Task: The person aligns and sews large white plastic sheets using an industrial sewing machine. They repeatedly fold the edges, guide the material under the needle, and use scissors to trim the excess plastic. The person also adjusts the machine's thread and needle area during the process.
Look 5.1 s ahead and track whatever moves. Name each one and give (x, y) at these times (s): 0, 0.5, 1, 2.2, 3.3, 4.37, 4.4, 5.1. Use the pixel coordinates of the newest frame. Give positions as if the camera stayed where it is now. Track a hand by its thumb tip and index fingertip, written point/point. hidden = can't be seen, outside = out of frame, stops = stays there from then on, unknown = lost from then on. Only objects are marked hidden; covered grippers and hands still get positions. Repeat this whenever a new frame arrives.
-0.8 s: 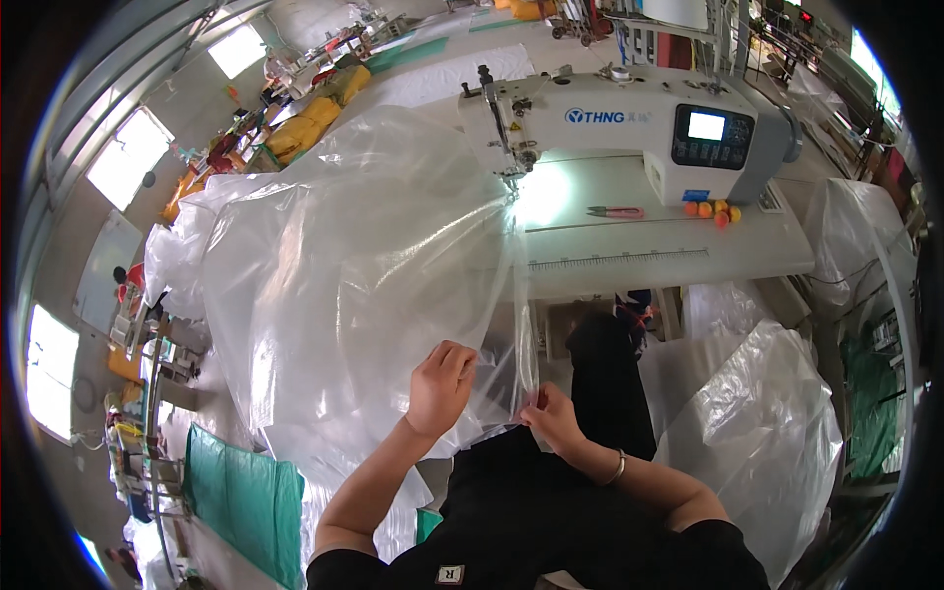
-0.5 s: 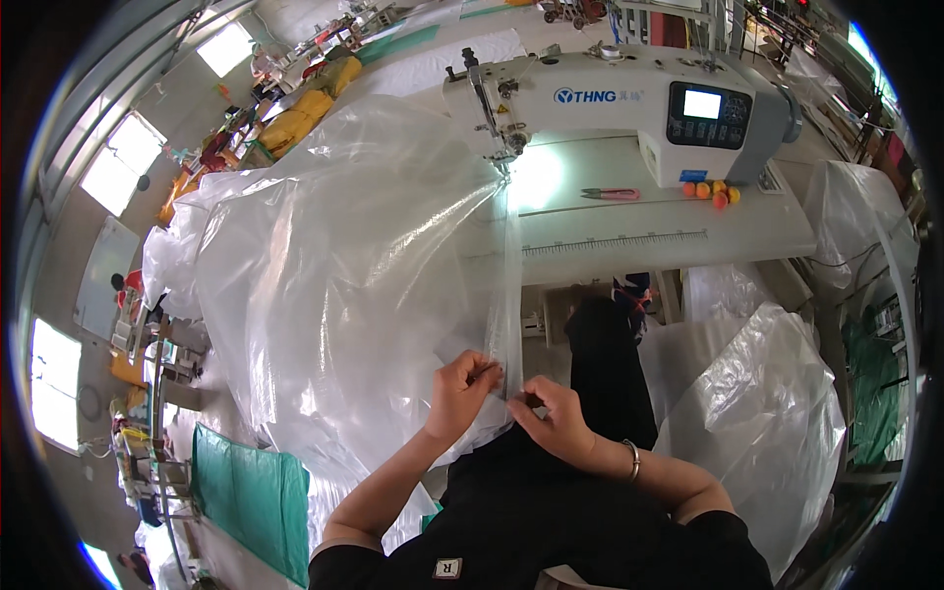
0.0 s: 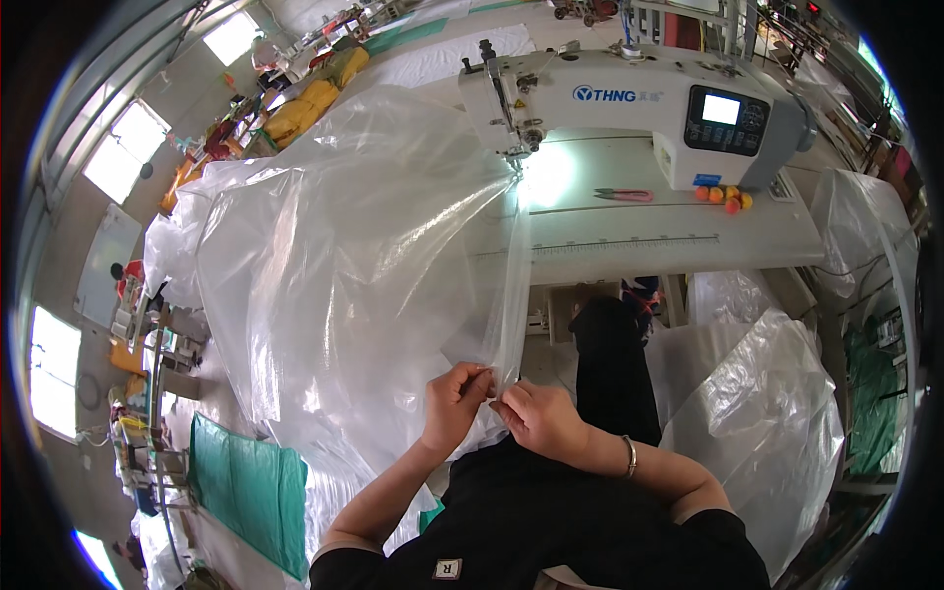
large translucent white plastic sheet: (363, 273) (363, 270) (368, 269) (360, 254) (358, 248) (366, 256) stops
left hand: (486, 376)/(489, 372) (482, 375)/(491, 387) (529, 378)/(530, 368) (525, 295)/(517, 289) (515, 238)/(523, 216) (528, 311)/(535, 276) (526, 305)/(534, 273) (506, 268)/(520, 247)
right hand: (497, 409)/(513, 406) (500, 400)/(506, 388) (465, 350)/(461, 341) (525, 212)/(530, 212) (517, 276)/(524, 263) (541, 250)/(547, 242) (543, 254)/(548, 245) (535, 280)/(539, 266)

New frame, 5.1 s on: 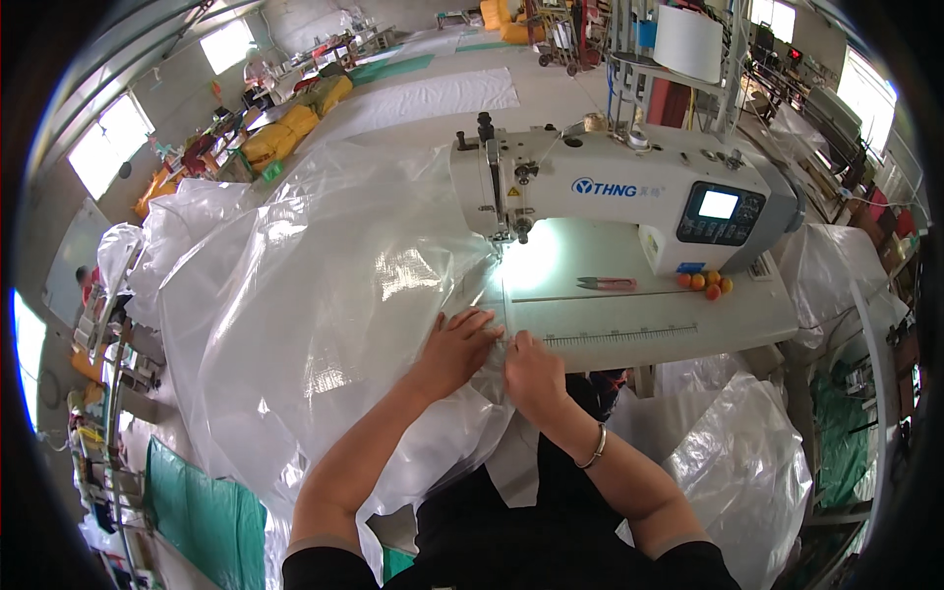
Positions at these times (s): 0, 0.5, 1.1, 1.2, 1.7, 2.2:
large translucent white plastic sheet: (336, 324) (327, 307) stops
left hand: (480, 350)/(497, 330) (462, 284)/(482, 269) (509, 305)/(511, 282) (509, 311)/(510, 284) (506, 321)/(507, 293) (488, 302)/(492, 285)
right hand: (510, 364)/(514, 350) (502, 314)/(507, 307) (532, 252)/(529, 257) (532, 236)/(529, 247) (533, 228)/(531, 241) (598, 286)/(605, 277)

